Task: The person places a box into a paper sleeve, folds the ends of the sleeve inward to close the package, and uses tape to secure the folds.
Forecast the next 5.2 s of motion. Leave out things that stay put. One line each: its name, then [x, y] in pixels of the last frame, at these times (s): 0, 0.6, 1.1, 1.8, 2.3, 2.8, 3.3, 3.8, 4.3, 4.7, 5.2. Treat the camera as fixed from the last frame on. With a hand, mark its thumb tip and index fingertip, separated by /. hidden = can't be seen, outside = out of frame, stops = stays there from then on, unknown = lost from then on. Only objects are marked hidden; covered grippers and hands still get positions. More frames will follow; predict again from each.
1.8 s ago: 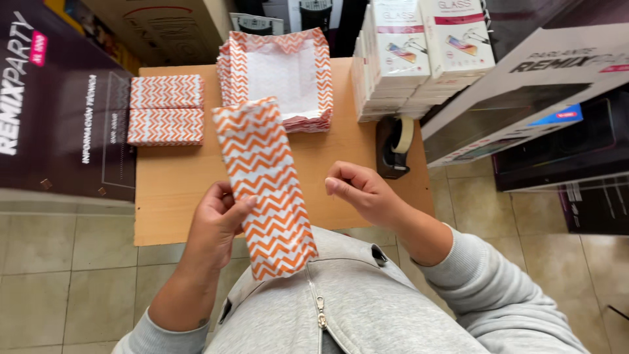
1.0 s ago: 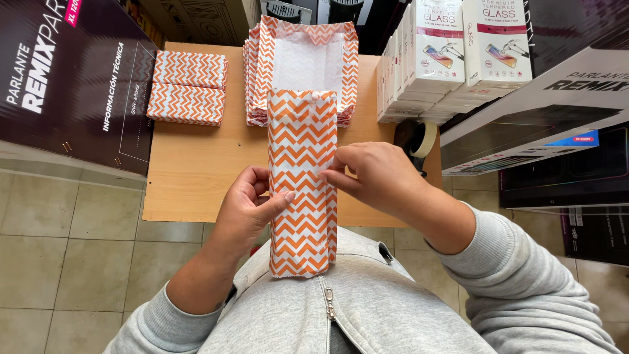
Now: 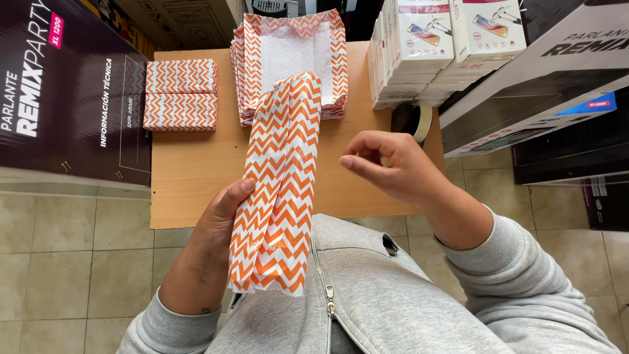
box in orange chevron paper sleeve: [277, 185] [277, 188] [275, 185] [282, 175] [279, 153] [252, 141] [206, 152] [208, 171] [218, 190] [232, 165] [287, 143]
piece of clear tape: hidden [418, 151] [402, 177] [339, 136] [342, 147] [345, 160] [453, 209] hidden hidden hidden hidden
left hand: [260, 179]/[277, 180] [259, 185]/[272, 179] [255, 184]/[268, 175] [263, 195]/[264, 171] [279, 204]/[256, 180] [279, 207]/[238, 179] [253, 215]/[211, 173] [250, 229]/[239, 188] [259, 245]/[240, 202] [268, 228]/[250, 187] [296, 200]/[272, 177]
right hand: [344, 160]/[343, 162] [419, 148]/[416, 151] [403, 173]/[398, 181] [349, 159]/[333, 160] [336, 180]/[362, 134] [318, 205]/[355, 160] [388, 223]/[412, 195] [354, 218]/[337, 231] [340, 225]/[344, 237] [330, 217]/[354, 238] [337, 193]/[356, 165]

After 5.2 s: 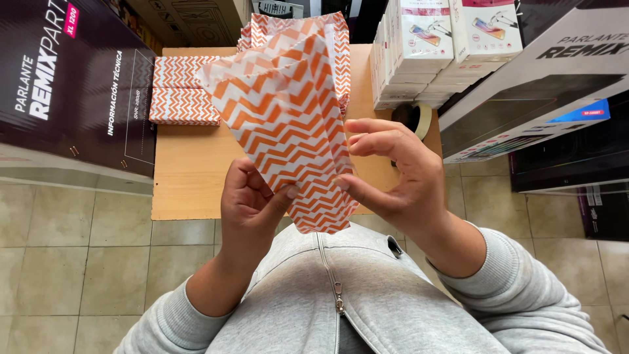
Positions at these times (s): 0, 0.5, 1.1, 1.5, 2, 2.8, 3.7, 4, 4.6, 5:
box in orange chevron paper sleeve: [290, 130] [297, 128] [330, 141] [353, 145] [380, 140] [288, 208] [255, 200] [273, 200] [283, 201] [272, 183]
left hand: [296, 187]/[274, 165] [296, 188]/[277, 160] [328, 179]/[314, 154] [349, 166]/[335, 149] [354, 173]/[330, 147] [249, 230]/[252, 205] [219, 212]/[244, 209] [268, 216]/[268, 190] [274, 207]/[269, 181] [255, 186]/[264, 178]
right hand: [336, 178]/[355, 151] [346, 153]/[352, 149] [377, 153]/[349, 119] [379, 132]/[379, 115] [402, 149]/[424, 124] [332, 222]/[320, 207] [289, 215]/[273, 204] [299, 210]/[289, 196] [301, 206]/[300, 182] [348, 156]/[349, 127]

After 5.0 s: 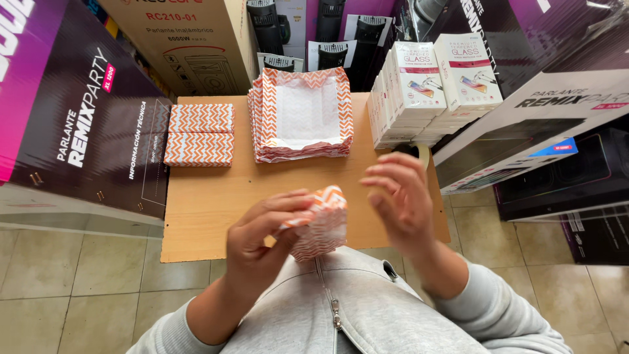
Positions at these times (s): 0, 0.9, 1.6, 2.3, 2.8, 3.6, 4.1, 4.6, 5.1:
box in orange chevron paper sleeve: [316, 222] [286, 221] [271, 194] [271, 195] [269, 195] [277, 194] [279, 195] [281, 200] [280, 233]
piece of clear tape: hidden [417, 192] [308, 205] [286, 208] hidden hidden hidden hidden hidden
left hand: [301, 226]/[309, 218] [254, 208]/[249, 187] [276, 207]/[278, 198] [270, 209]/[269, 196] [268, 207]/[267, 193] [275, 211]/[273, 196] [282, 213]/[281, 199] [278, 214]/[282, 207] [262, 209]/[257, 193]
right hand: [377, 196]/[375, 170] [422, 191]/[417, 197] [320, 214]/[315, 222] [306, 216]/[301, 207] [297, 224]/[297, 206] [287, 209]/[285, 211] [283, 207]/[284, 213] [285, 210]/[290, 222] [292, 236]/[320, 223]

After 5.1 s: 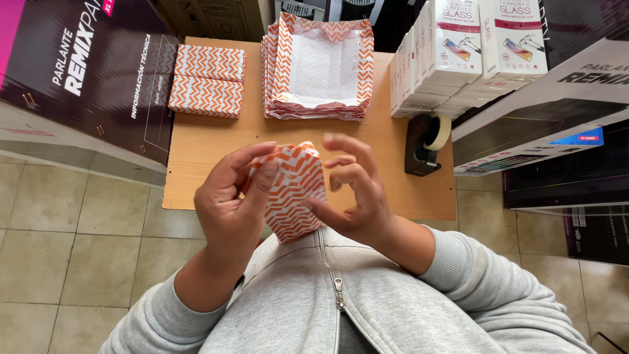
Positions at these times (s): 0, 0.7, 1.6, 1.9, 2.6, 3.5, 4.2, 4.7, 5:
box in orange chevron paper sleeve: [290, 190] [326, 214] [342, 221] [350, 216] [325, 203] [329, 211] [298, 139] [373, 160] [373, 183]
piece of clear tape: hidden hidden [427, 168] [384, 184] hidden hidden hidden hidden hidden
left hand: [273, 162]/[269, 144] [316, 228]/[320, 201] [308, 244]/[318, 229] [317, 241]/[332, 233] [322, 232]/[339, 225] [327, 225]/[335, 213] [232, 167]/[207, 134] [329, 214]/[318, 179] [325, 204]/[296, 156]
right hand: [302, 195]/[333, 185] [342, 224]/[348, 193] [434, 171]/[428, 176] [386, 187]/[386, 196] [354, 210]/[375, 214] [336, 231]/[339, 186] [359, 218]/[364, 174] [403, 181]/[409, 160] [386, 210]/[431, 170]

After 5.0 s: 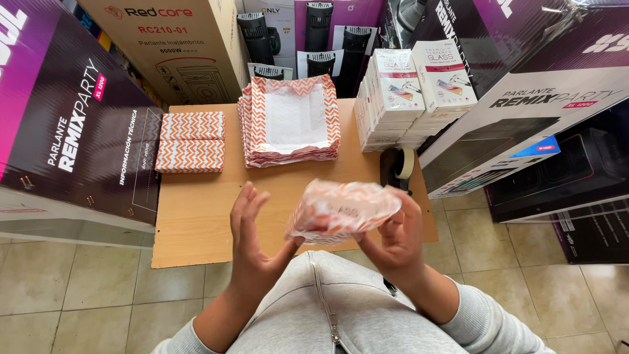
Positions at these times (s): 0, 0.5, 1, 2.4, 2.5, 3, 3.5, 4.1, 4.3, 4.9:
box in orange chevron paper sleeve: [342, 211] [332, 271] [331, 262] [334, 265] [333, 262] [330, 259] [331, 253] [326, 257] stops
left hand: [299, 236]/[268, 196] [303, 280]/[301, 277] [312, 262]/[328, 259] [317, 263]/[347, 265] [316, 259]/[346, 262] [330, 263]/[352, 267] [314, 260]/[337, 259] [325, 277]/[346, 276] [333, 276]/[350, 274] [313, 268]/[336, 265]
right hand: [358, 235]/[390, 193] [359, 282]/[373, 266] [362, 272]/[359, 257] [355, 251]/[356, 247] [354, 247]/[357, 244] [334, 242]/[337, 236] [345, 242]/[345, 236] [336, 254]/[308, 234] [331, 257]/[302, 241] [331, 251]/[331, 236]

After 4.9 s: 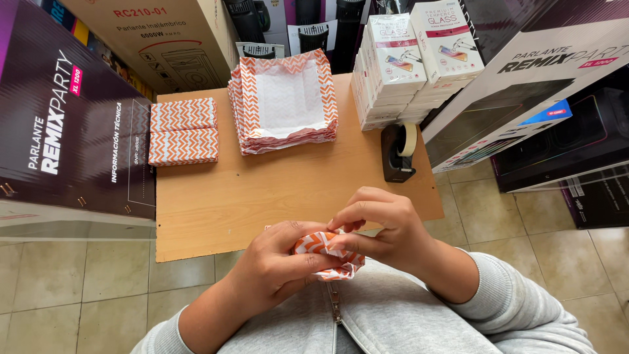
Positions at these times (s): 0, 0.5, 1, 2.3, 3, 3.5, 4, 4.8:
box in orange chevron paper sleeve: [326, 253] [322, 264] [313, 236] [309, 237] [311, 246] [306, 245] [309, 247] [301, 241]
left hand: [315, 265]/[339, 260] [330, 270]/[344, 270] [309, 248]/[283, 229] [308, 243]/[305, 231] [303, 244]/[303, 236] [302, 246]/[300, 235] [310, 250]/[305, 242] [296, 235]/[296, 236]
right hand: [334, 245]/[334, 229] [345, 260]/[325, 241] [333, 239]/[329, 229] [331, 238]/[319, 229] [326, 238]/[311, 234] [325, 261]/[322, 228] [328, 250]/[333, 245] [323, 254]/[310, 236]

